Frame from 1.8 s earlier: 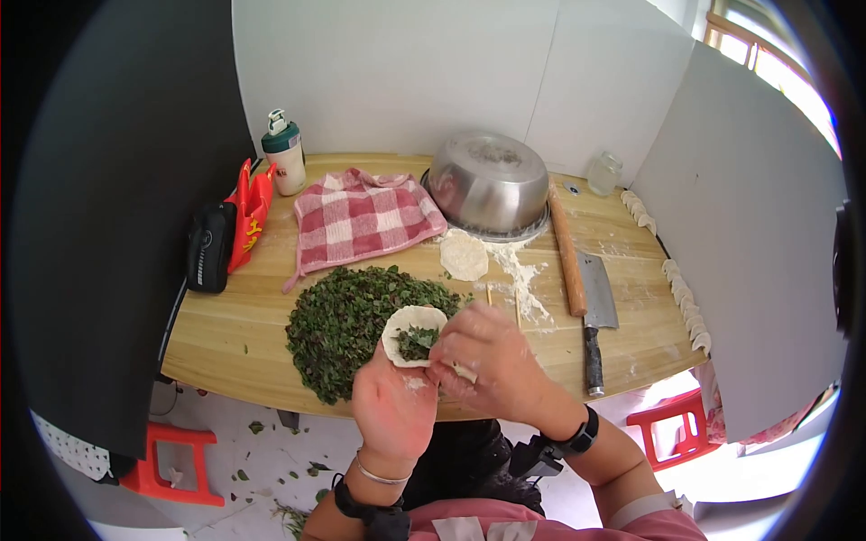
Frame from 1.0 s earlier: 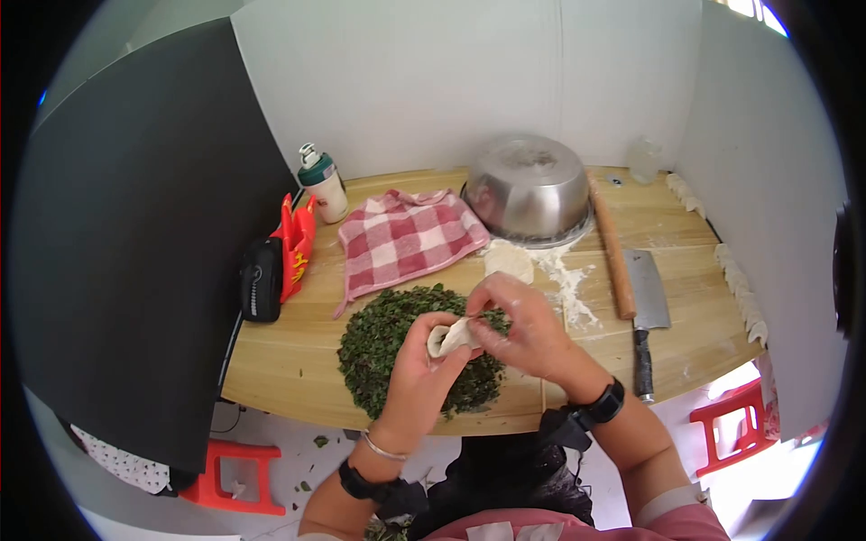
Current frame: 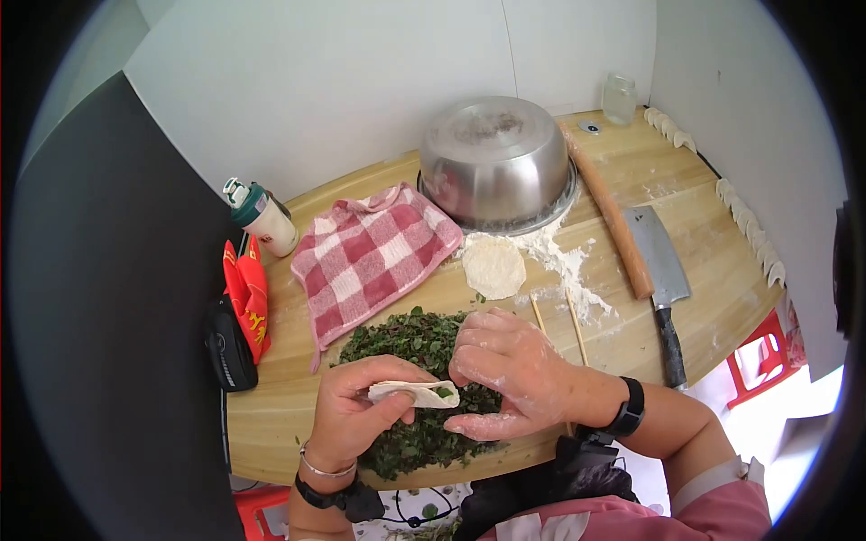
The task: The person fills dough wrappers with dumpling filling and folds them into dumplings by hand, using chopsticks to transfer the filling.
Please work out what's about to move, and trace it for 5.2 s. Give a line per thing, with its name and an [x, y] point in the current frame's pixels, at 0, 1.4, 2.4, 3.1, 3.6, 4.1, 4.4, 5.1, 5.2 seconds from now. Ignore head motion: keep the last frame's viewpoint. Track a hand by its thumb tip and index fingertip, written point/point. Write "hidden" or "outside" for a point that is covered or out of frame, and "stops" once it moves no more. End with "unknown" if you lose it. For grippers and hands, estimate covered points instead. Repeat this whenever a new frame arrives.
dumpling with green filling: [417, 394] [424, 402] [417, 397] [429, 401] [434, 395] [445, 394] [445, 398] [446, 409] [456, 404]
left hand: [409, 395]/[421, 380] [431, 411]/[438, 395] [432, 405]/[434, 388] [441, 409]/[445, 390] [438, 407]/[439, 386] [447, 411]/[452, 384] [451, 410]/[454, 386] [455, 418]/[458, 393] [454, 418]/[456, 394]
right hand: [453, 422]/[470, 381] [450, 424]/[464, 396] [456, 404]/[457, 387] [452, 414]/[461, 400] [449, 406]/[460, 386] [452, 397]/[449, 375] [449, 401]/[446, 383] [453, 413]/[456, 398] [447, 415]/[455, 395]

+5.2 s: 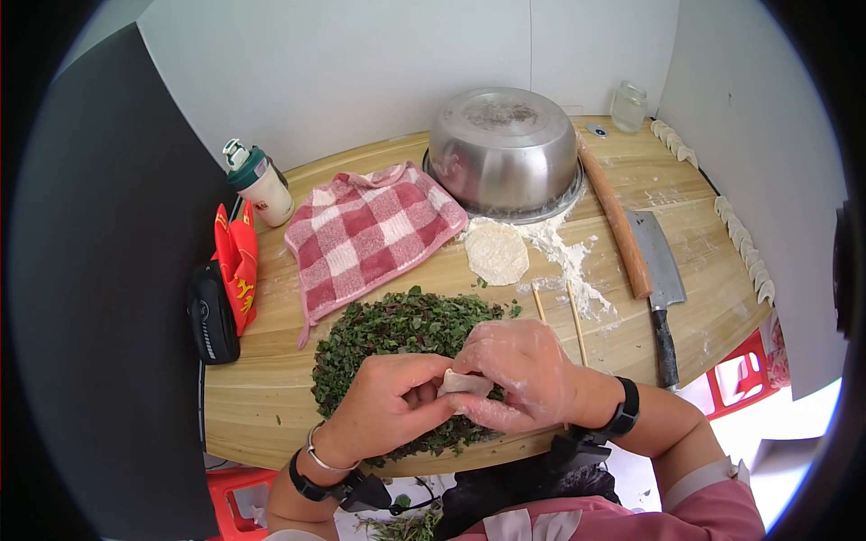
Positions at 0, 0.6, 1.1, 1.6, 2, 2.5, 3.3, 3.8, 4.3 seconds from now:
dumpling with green filling: [464, 385] [466, 413] [459, 425] [460, 421] [457, 411] [452, 398] [445, 376] [443, 381] [441, 384]
left hand: [459, 402]/[462, 376] [465, 420]/[462, 405] [464, 423]/[460, 415] [466, 416]/[471, 404] [461, 406]/[469, 394] [450, 392]/[458, 383] [436, 364]/[439, 352] [450, 387]/[454, 375] [452, 389]/[454, 381]
right hand: [457, 396]/[467, 374] [467, 374]/[482, 375] [460, 391]/[474, 385] [459, 378]/[482, 376] [458, 380]/[472, 376] [463, 370]/[475, 370] [467, 347]/[474, 355] [471, 362]/[480, 361] [463, 375]/[474, 370]

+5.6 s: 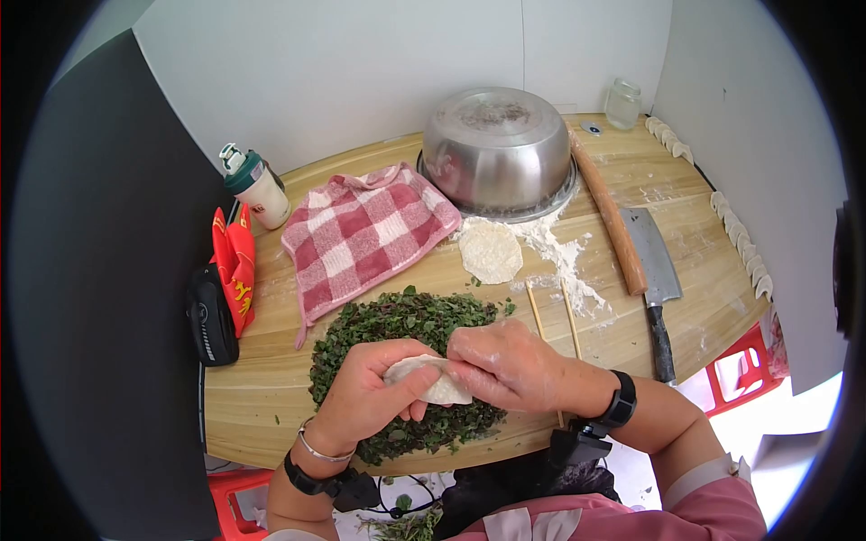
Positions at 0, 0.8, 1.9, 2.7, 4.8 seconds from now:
dumpling with green filling: [432, 379] [419, 362] [421, 337] [431, 351] hidden
left hand: [436, 373]/[442, 366] [426, 357]/[438, 354] [415, 353]/[417, 315] [433, 364]/[419, 328] unknown
right hand: [451, 371]/[462, 364] [453, 362]/[463, 359] [449, 356]/[459, 353] [452, 380]/[430, 338] unknown

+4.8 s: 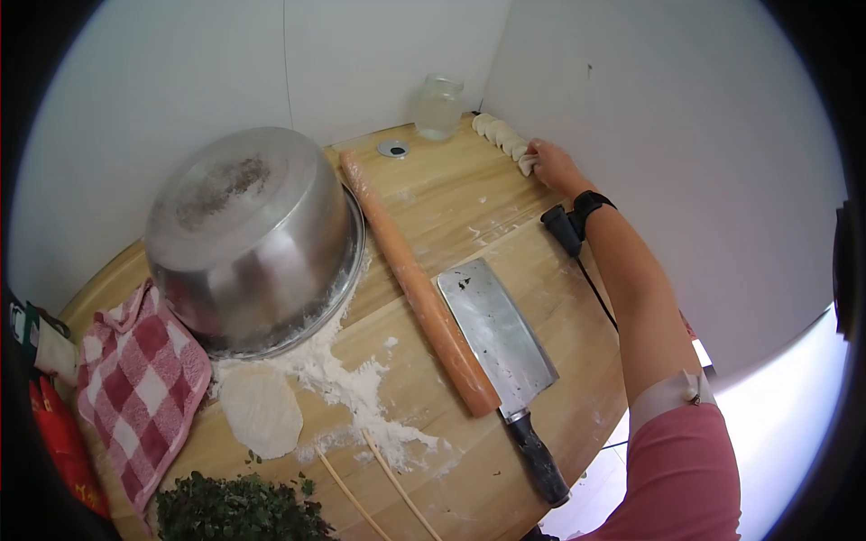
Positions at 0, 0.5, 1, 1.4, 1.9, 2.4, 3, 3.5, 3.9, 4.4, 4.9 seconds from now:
round dough wrapper: [261, 410] [261, 410] [261, 410] [261, 410] [261, 410] [250, 407] [251, 382] [228, 359] outside outside outside

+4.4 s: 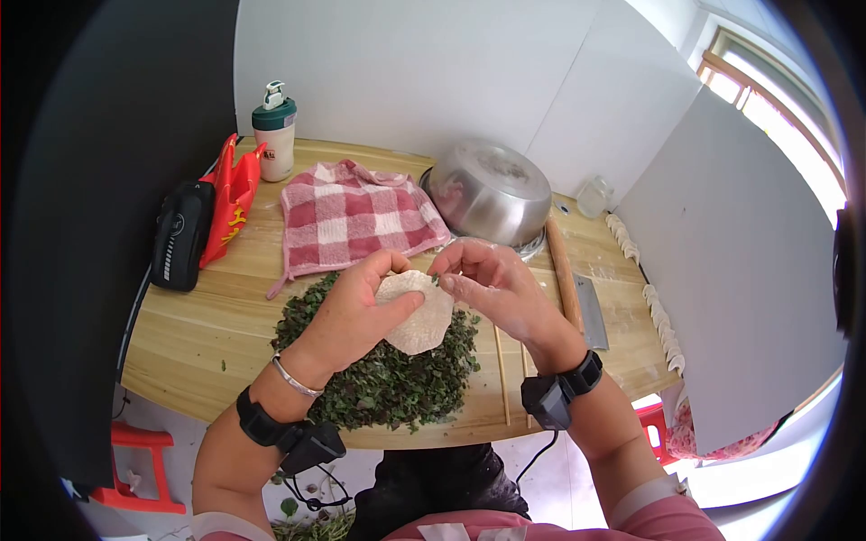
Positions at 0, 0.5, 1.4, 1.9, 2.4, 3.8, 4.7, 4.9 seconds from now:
round dough wrapper: [414, 312] [408, 293] [391, 277] [395, 281] [409, 299] [416, 292] [411, 317] [411, 321]
pinch of chopped green filling: hidden hidden hidden [464, 328] [445, 295] [432, 291] hidden hidden
left hand: [420, 298]/[416, 276] [392, 268]/[412, 258] [361, 240]/[394, 240] [362, 239]/[399, 244] [383, 249]/[426, 261] [441, 314]/[433, 260] [439, 322]/[443, 299] [422, 314]/[430, 297]
right hand: [443, 287]/[435, 274] [443, 275]/[438, 267] [478, 341]/[462, 316] [469, 336]/[460, 325] [457, 301]/[448, 289] [456, 305]/[468, 297] [454, 319]/[471, 306] [455, 329]/[481, 304]

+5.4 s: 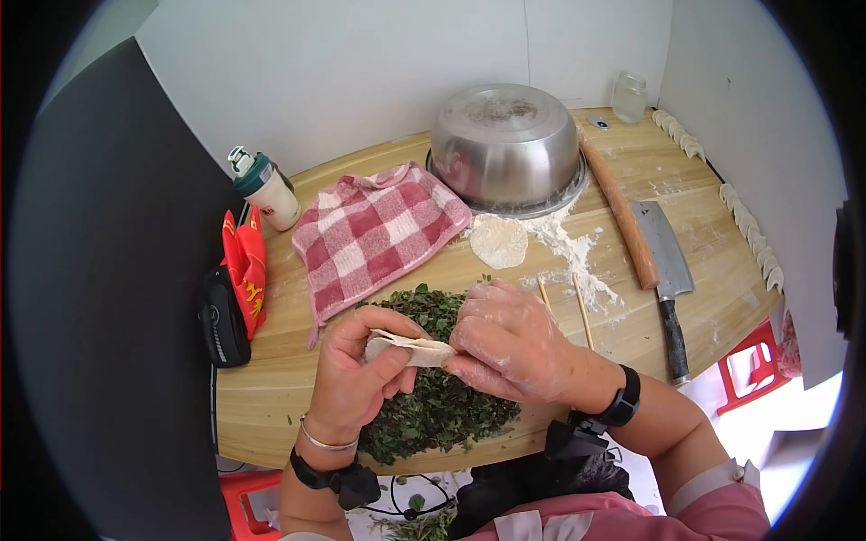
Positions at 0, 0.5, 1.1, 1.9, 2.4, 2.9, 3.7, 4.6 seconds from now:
round dough wrapper: [411, 349] [417, 354] [423, 361] [426, 361] [428, 361] [431, 339] [418, 357] [408, 356]
left hand: [404, 349]/[409, 328] [408, 349]/[410, 330] [427, 359]/[430, 344] [431, 362]/[435, 344] [430, 359]/[433, 340] [434, 354]/[433, 319] [422, 367]/[427, 325] [432, 373]/[433, 342]
right hand: [447, 368]/[466, 347] [452, 382]/[473, 359] [452, 389]/[468, 363] [448, 378]/[470, 357] [450, 375]/[479, 361] [452, 357]/[463, 345] [461, 373]/[490, 345] [449, 379]/[468, 359]

